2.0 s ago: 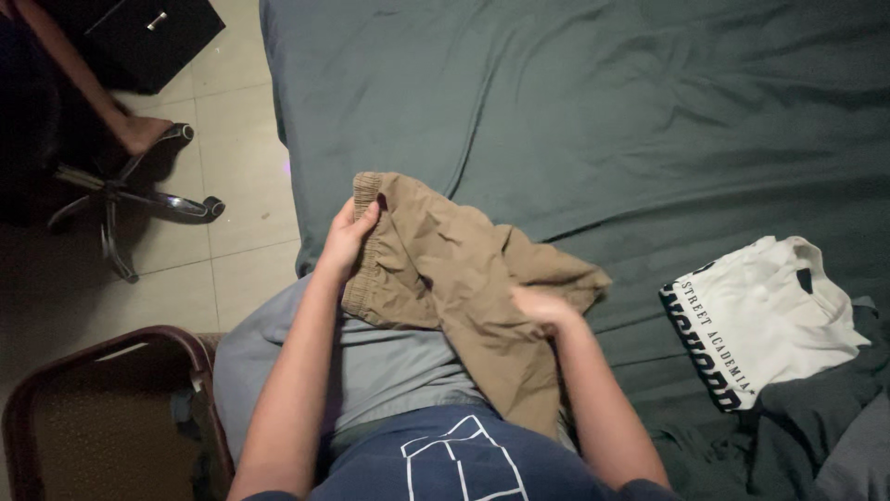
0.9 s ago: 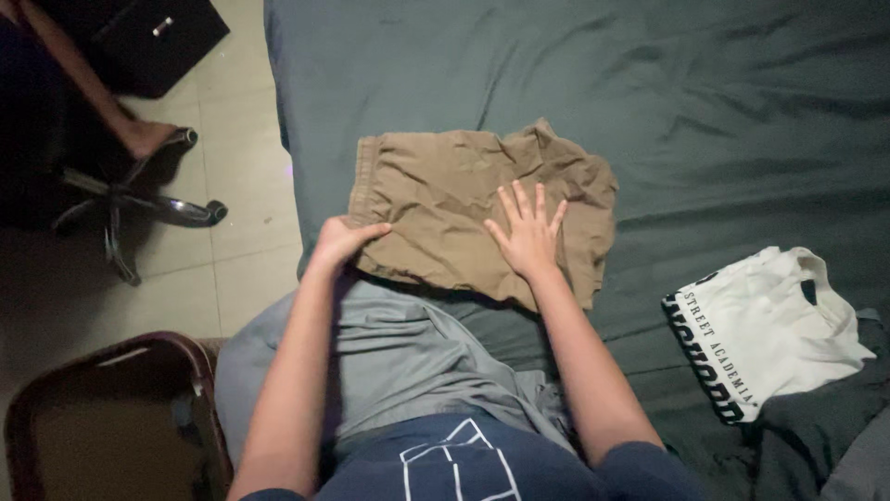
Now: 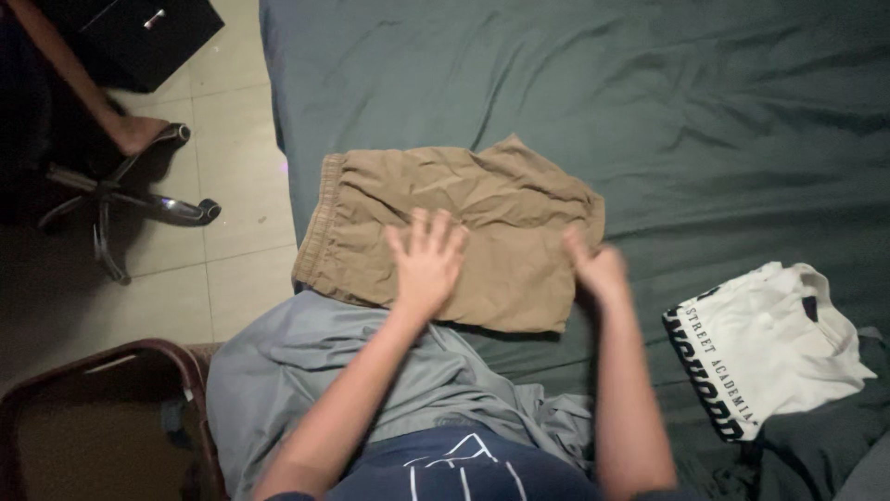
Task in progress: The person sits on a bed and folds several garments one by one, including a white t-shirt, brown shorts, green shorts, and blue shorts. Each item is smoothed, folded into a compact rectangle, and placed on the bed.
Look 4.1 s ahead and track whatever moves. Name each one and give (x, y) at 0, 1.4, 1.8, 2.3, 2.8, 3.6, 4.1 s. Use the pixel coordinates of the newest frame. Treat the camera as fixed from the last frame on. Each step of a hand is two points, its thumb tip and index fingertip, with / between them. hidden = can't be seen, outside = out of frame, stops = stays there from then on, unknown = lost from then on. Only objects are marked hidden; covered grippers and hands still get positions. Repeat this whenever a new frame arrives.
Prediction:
brown shorts: (456, 234) (445, 216) (444, 213) (456, 214) (459, 235) (369, 233) (379, 255)
left hand: (466, 260)/(462, 224) (501, 273)/(508, 243) (515, 286)/(509, 239) (504, 275)/(514, 245) (420, 232)/(405, 193) (251, 252)/(307, 250) (306, 279)/(300, 263)
right hand: (567, 239)/(591, 259) (567, 347)/(568, 344) (532, 301)/(543, 300) (581, 295)/(601, 300) (541, 275)/(573, 245) (300, 289)/(292, 240) (401, 188)/(427, 149)

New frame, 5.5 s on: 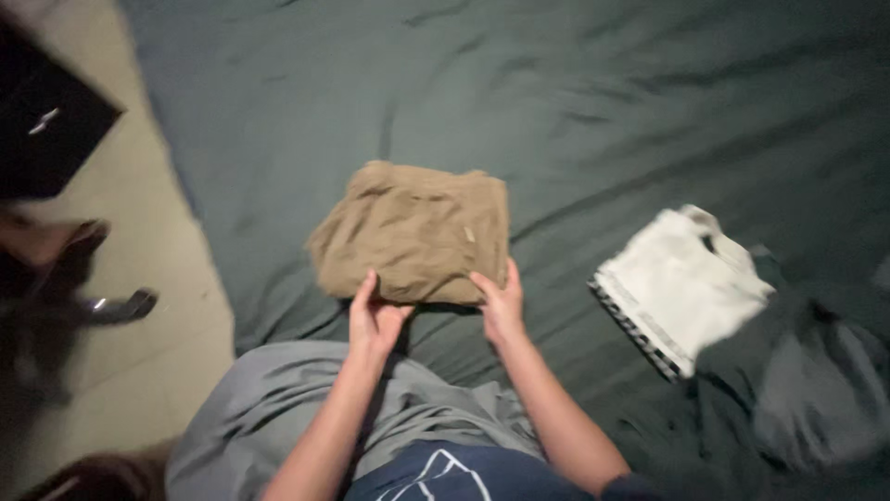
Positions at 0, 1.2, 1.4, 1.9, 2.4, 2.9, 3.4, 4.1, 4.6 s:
brown shorts: (417, 234) (729, 212) (740, 209) stops
olive green shorts: hidden hidden hidden hidden outside (210, 491) (170, 476) (285, 286) (326, 287)
left hand: (373, 268)/(381, 255) (731, 233)/(704, 218) (626, 185)/(618, 178) (216, 326)/(212, 305) outside outside (196, 453)/(204, 443) (313, 325)/(303, 295) (353, 356)/(329, 350)
right hand: (476, 270)/(498, 247) (819, 291)/(812, 307) (839, 274)/(854, 283) (371, 238)/(365, 231) (178, 449)/(159, 450) (204, 475)/(178, 474) (165, 428)/(173, 443) (364, 251)/(375, 240) (355, 217)/(359, 212)

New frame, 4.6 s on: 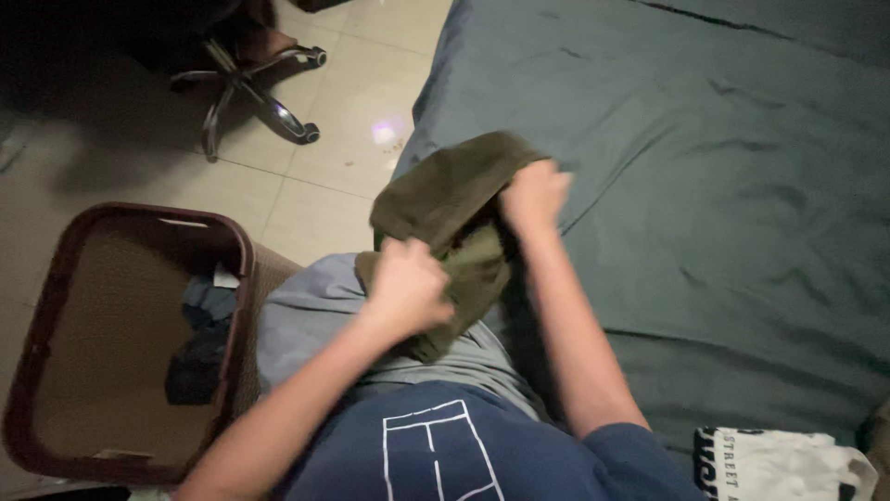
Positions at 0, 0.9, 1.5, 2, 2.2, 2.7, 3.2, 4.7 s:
olive green shorts: (452, 230) (500, 210) (500, 216) (501, 209) (500, 210) (486, 287) (623, 287) (589, 255)
left hand: (438, 308)/(421, 288) (406, 275)/(410, 271) (462, 284)/(458, 274) (468, 258)/(465, 254) (492, 216)/(480, 203) (491, 313)/(517, 262) (544, 275)/(589, 225) (549, 223)/(540, 213)
right hand: (514, 184)/(522, 182) (618, 241)/(618, 244) (600, 260)/(598, 258) (598, 254)/(597, 240) (508, 283)/(520, 263) (539, 246)/(556, 207) (743, 329)/(779, 310) (657, 284)/(637, 268)

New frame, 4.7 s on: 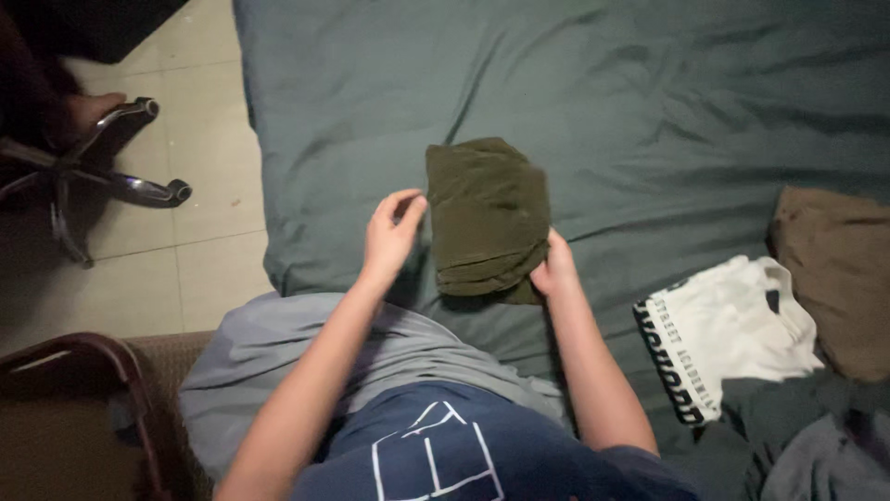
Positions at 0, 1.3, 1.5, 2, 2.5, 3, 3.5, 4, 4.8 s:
olive green shorts: (487, 218) (711, 188) outside (810, 283) stops
blue boxer shorts: hidden hidden hidden hidden hidden (224, 428) (224, 428) (193, 402) (256, 292)
brown laundry basket: (81, 424) (81, 424) (81, 424) (81, 424) (81, 424) outside outside (38, 380) (85, 405)
left hand: (428, 207)/(421, 199) (714, 177)/(710, 151) (875, 248)/(842, 245) (694, 213)/(692, 215) (309, 217)/(312, 209) (229, 373)/(218, 363) (203, 371)/(211, 365) (207, 387)/(205, 394) (260, 293)/(236, 262)
right hand: (550, 222)/(530, 214) (775, 287)/(829, 266) outside (750, 243)/(756, 239) (409, 191)/(409, 184) (165, 357)/(153, 361) (177, 351)/(195, 341) (195, 364)/(198, 358) (286, 250)/(287, 251)

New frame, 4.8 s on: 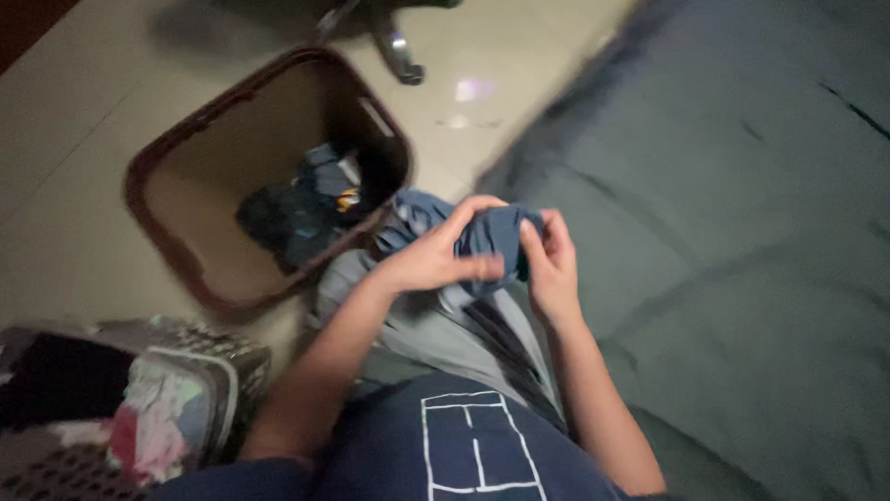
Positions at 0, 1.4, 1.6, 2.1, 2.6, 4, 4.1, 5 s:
blue boxer shorts: (473, 239) (585, 294) (606, 292) (602, 293) (621, 256) (568, 300) (593, 272) (564, 274)
left hand: (491, 253)/(493, 211) (490, 255)/(507, 228) (514, 262)/(534, 244) (528, 291)/(548, 274) (515, 300)/(500, 273) (564, 325)/(581, 318) (598, 273)/(605, 271) (552, 286)/(529, 271)
right hand: (525, 229)/(524, 229) (726, 350)/(711, 328) (744, 334)/(741, 327) (726, 355)/(714, 342) (732, 390)/(733, 393) (628, 347)/(643, 332) (682, 315)/(679, 309) (624, 335)/(635, 331)

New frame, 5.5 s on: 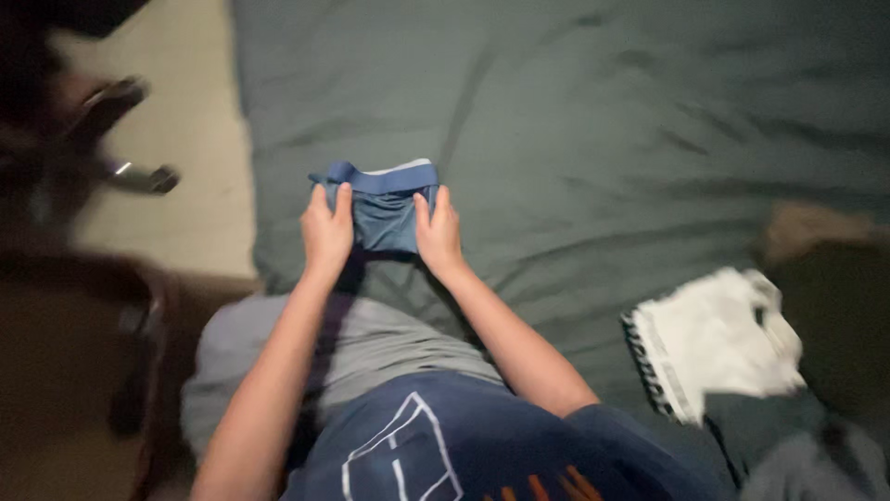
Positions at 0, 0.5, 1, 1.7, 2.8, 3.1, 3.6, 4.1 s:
blue boxer shorts: (382, 206) (653, 208) (648, 233) stops
dark boxers with teal waistband: hidden hidden hidden (77, 388) (120, 281) (254, 268) (300, 281) (229, 276)
left hand: (349, 186)/(336, 198) (639, 207)/(624, 171) (359, 209)/(346, 195) (193, 374)/(177, 369) (186, 292)/(161, 275) (290, 270)/(272, 229) (267, 297)/(278, 286) (193, 277)/(182, 280)
right hand: (417, 195)/(431, 198) (655, 237)/(698, 240) (452, 203)/(467, 168) (175, 328)/(155, 325) (304, 225)/(306, 211) (350, 247)/(355, 240) (400, 203)/(404, 186) (400, 220)/(402, 212)

